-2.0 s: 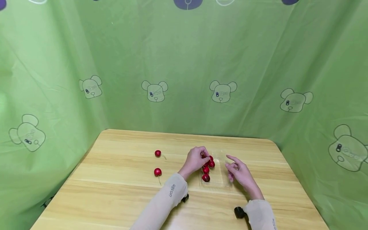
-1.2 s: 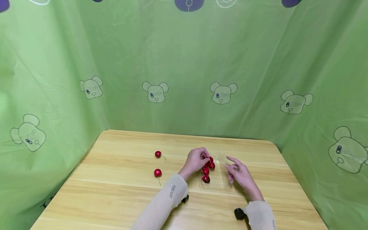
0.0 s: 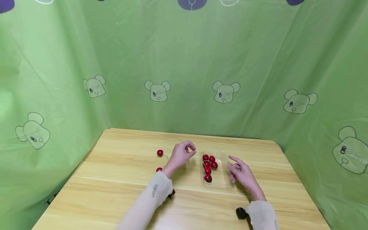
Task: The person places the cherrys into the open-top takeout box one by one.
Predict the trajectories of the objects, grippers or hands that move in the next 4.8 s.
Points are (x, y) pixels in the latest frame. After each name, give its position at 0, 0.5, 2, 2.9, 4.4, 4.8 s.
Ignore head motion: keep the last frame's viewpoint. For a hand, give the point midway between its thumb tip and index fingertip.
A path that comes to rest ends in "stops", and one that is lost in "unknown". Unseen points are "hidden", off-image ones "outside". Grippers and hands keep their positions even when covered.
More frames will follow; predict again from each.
red cherry: (160, 153) hidden (162, 153) (170, 155) (180, 153) (182, 153)
left hand: (204, 150) (185, 149) (176, 157) (181, 152) (187, 149) (188, 149)

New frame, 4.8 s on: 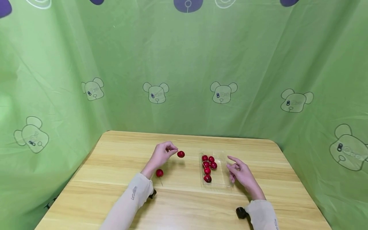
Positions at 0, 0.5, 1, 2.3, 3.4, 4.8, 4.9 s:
red cherry: (181, 154) (183, 155) (187, 157) (201, 158) (210, 165) (213, 169) (213, 169)
left hand: (187, 150) (189, 150) (193, 152) (207, 154) (218, 160) (220, 165) (220, 166)

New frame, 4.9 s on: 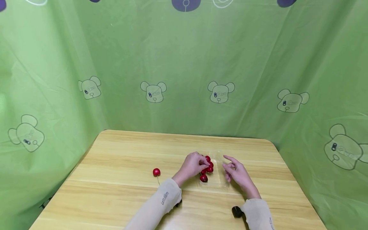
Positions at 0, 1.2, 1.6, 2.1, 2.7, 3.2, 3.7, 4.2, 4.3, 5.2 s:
red cherry: (210, 169) (210, 170) (210, 170) (212, 176) stops
left hand: (218, 165) (215, 163) (214, 162) (211, 159) (198, 156) (185, 158) (169, 167) (168, 168) (168, 168) (166, 171)

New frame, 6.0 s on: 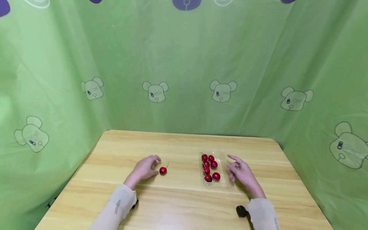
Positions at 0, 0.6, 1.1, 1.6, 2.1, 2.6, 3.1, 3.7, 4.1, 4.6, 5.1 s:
red cherry: (163, 171) (165, 171) (161, 176) (169, 173) (172, 173) (172, 170) (174, 168) (176, 168) (178, 167) (181, 165) (186, 163)
left hand: (169, 166) (175, 169) (173, 171) (173, 171) (176, 169) (177, 167) (178, 165) (179, 165) unknown

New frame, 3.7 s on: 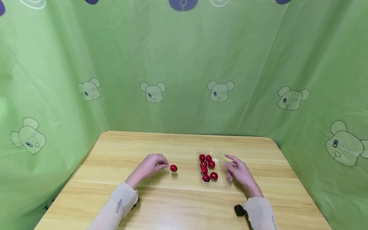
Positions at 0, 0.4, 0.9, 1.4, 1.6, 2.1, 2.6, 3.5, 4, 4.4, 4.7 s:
red cherry: (174, 168) (176, 167) (179, 165) (184, 163) (185, 162) (190, 161) (195, 161) (197, 159) (202, 162) (205, 165) (205, 165)

